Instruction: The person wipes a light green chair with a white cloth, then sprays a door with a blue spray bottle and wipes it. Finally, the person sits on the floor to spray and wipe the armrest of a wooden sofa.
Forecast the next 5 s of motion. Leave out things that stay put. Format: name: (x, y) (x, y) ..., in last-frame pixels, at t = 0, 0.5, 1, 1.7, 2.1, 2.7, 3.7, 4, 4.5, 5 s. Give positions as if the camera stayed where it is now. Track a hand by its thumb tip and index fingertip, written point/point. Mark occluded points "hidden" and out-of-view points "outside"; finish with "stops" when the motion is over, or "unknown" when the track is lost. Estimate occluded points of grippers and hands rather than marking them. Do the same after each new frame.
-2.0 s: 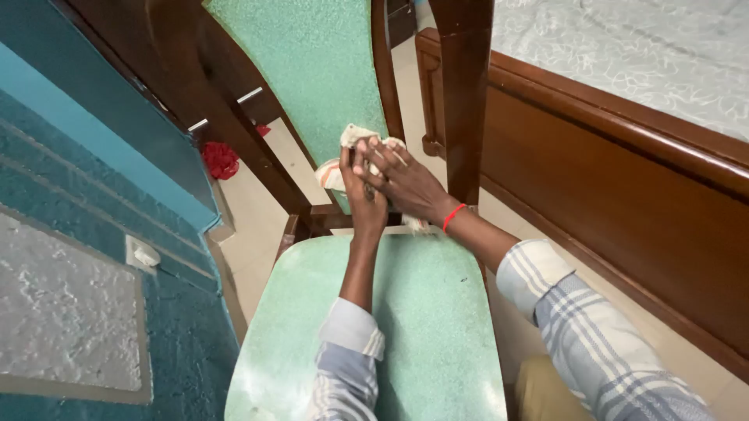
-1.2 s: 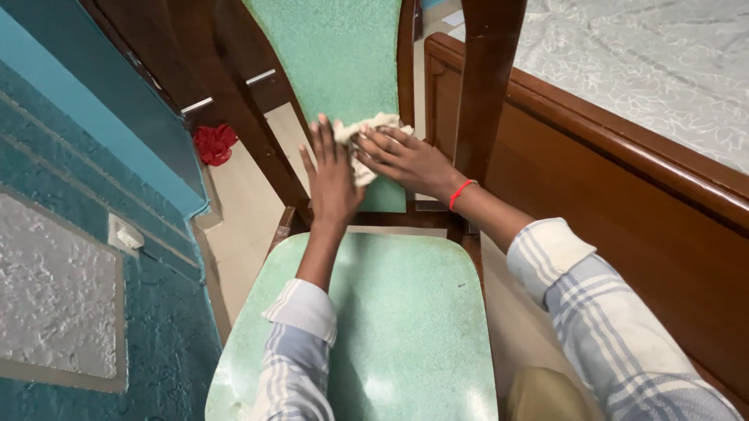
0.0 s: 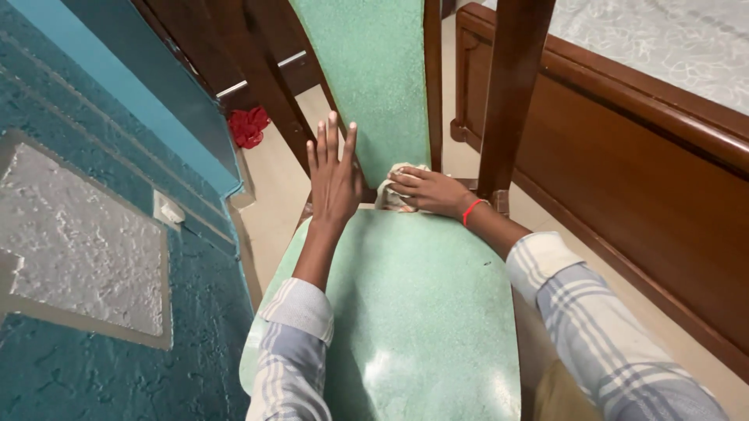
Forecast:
white cloth with orange stripes: (398, 187) (409, 164) (394, 185) (469, 188) (492, 86) outside outside outside outside outside
left hand: (349, 163)/(352, 121) (366, 165)/(347, 120) (350, 181)/(357, 135) (392, 191)/(391, 150) (402, 172)/(399, 124) (357, 84)/outside outside outside outside outside
right hand: (404, 209)/(391, 187) (429, 163)/(405, 150) (402, 204)/(381, 194) (481, 206)/(468, 190) (517, 81)/(512, 62) outside outside outside outside outside

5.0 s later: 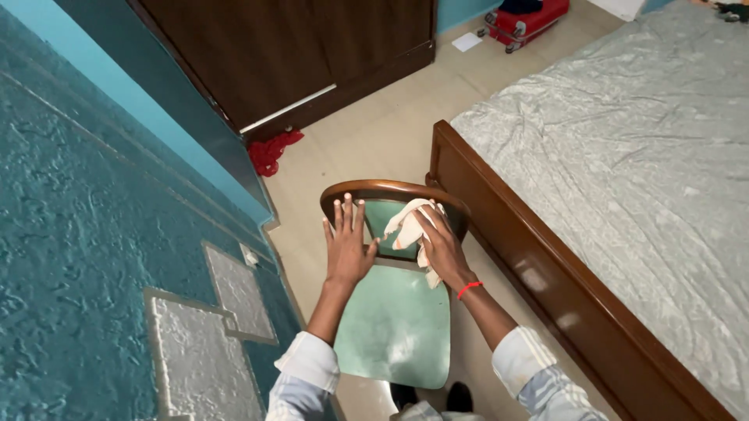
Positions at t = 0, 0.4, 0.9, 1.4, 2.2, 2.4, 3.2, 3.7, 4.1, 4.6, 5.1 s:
white cloth with orange stripes: (411, 228) (403, 241) (414, 260) (429, 271) (450, 211) (430, 204) (435, 202) (492, 260) (506, 246) (509, 275) (516, 318)
left hand: (377, 239)/(359, 200) (379, 242)/(357, 206) (389, 263)/(354, 227) (394, 276)/(355, 239) (406, 270)/(367, 242) (421, 265)/(379, 246) (424, 267)/(384, 247) (455, 259)/(423, 229) (478, 248)/(450, 216) (497, 280)/(472, 239) (485, 318)/(471, 271)
right hand: (423, 235)/(415, 212) (414, 248)/(404, 224) (426, 268)/(418, 243) (440, 282)/(433, 256) (463, 217)/(453, 199) (437, 207)/(427, 188) (456, 220)/(441, 197) (500, 265)/(491, 248) (517, 255)/(510, 236) (525, 274)/(528, 251) (522, 319)/(533, 294)

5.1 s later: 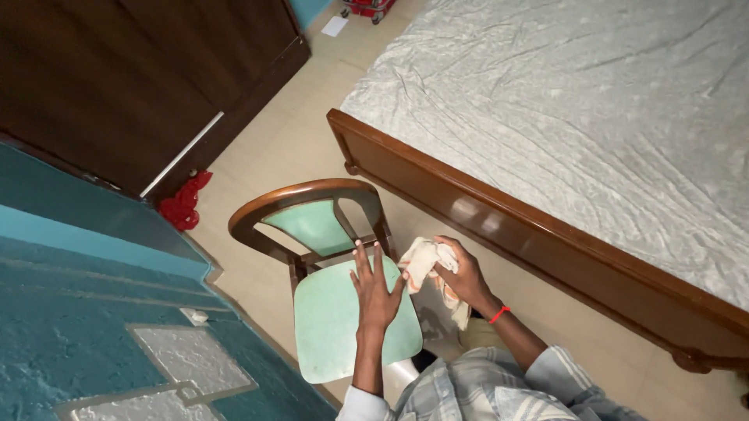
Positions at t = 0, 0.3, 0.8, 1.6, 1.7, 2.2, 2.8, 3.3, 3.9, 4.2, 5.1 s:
white cloth with orange stripes: (429, 265) (434, 255) (431, 259) (436, 270) (435, 272) (423, 274) (388, 204) (333, 188) (373, 192) (354, 192) (427, 213)
left hand: (405, 277)/(375, 242) (396, 281)/(363, 251) (411, 282)/(378, 256) (428, 284)/(420, 253) (426, 286)/(420, 258) (415, 287)/(376, 255) (365, 273)/(319, 256) (349, 217)/(311, 201) (347, 231)/(309, 218) (355, 244)/(317, 230) (411, 249)/(372, 237)
right hand: (434, 265)/(436, 239) (436, 267)/(440, 233) (441, 265)/(431, 242) (444, 286)/(423, 250) (443, 287)/(423, 252) (433, 284)/(417, 262) (404, 217)/(386, 193) (345, 195)/(323, 182) (389, 193)/(364, 184) (365, 192)/(344, 181) (426, 211)/(406, 199)

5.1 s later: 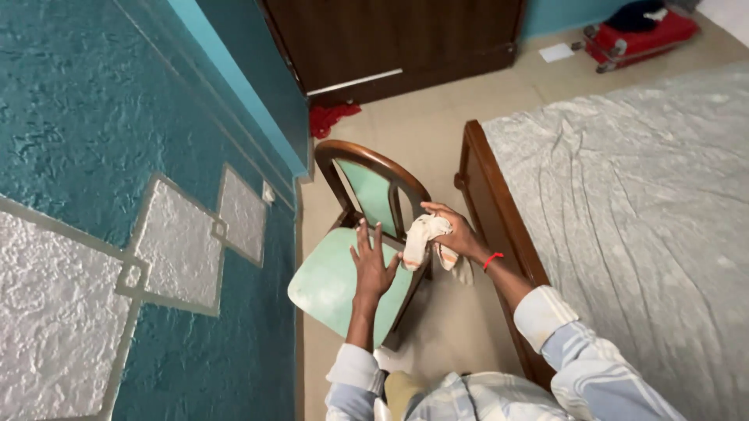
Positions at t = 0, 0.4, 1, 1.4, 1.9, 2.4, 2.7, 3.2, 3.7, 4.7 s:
white cloth with orange stripes: (428, 239) (436, 282) (479, 352) outside outside outside outside outside outside hidden
left hand: (399, 255)/(377, 221) (407, 305)/(380, 273) (429, 377)/(401, 340) outside/(455, 416) outside outside outside outside outside outside
right hand: (429, 236)/(422, 214) (438, 273)/(442, 258) (484, 349)/(484, 318) (563, 420)/(549, 402) outside outside outside outside outside unknown

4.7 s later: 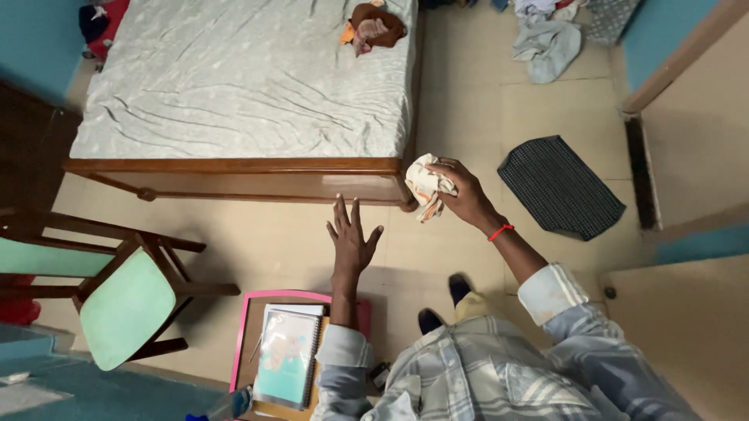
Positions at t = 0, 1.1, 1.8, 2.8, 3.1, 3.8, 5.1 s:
white cloth with orange stripes: (428, 182) (667, 269) outside (544, 312) (437, 344) (314, 407) (208, 382)
left hand: (382, 227)/(355, 198) (559, 267)/(554, 221) (624, 299)/(618, 250) (461, 342)/(426, 314) (405, 371)/(363, 354) outside (221, 396)/outside
right hand: (439, 192)/(427, 166) (671, 279)/(707, 251) outside (547, 326)/(553, 297) (448, 341)/(431, 323) (332, 398)/(292, 398) (222, 378)/(193, 375)

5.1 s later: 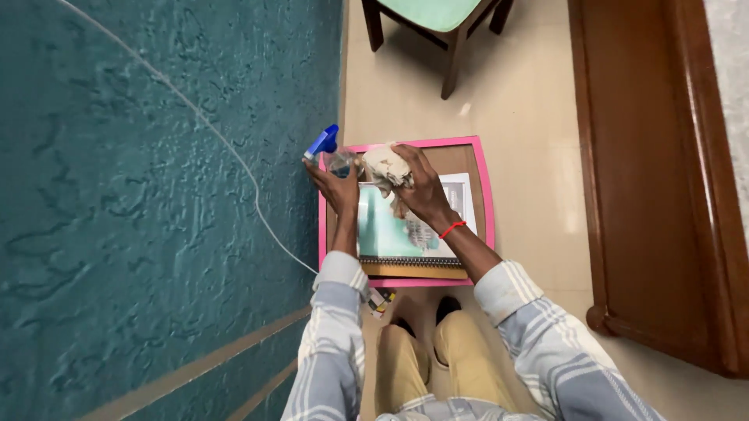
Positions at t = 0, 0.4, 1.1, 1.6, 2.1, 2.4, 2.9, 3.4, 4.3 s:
white cloth with orange stripes: (386, 170) (415, 157) (548, 155) (723, 364) outside outside outside outside outside
spray bottle with blue nozzle: (335, 158) (337, 153) (375, 168) (520, 261) outside outside outside outside hidden
left hand: (354, 162)/(304, 162) (343, 136)/(309, 143) (386, 146)/(380, 101) (569, 260)/(579, 234) outside outside outside outside unknown
right hand: (392, 184)/(396, 147) (419, 169)/(426, 137) (552, 162)/(591, 108) (742, 386)/outside outside outside outside outside outside

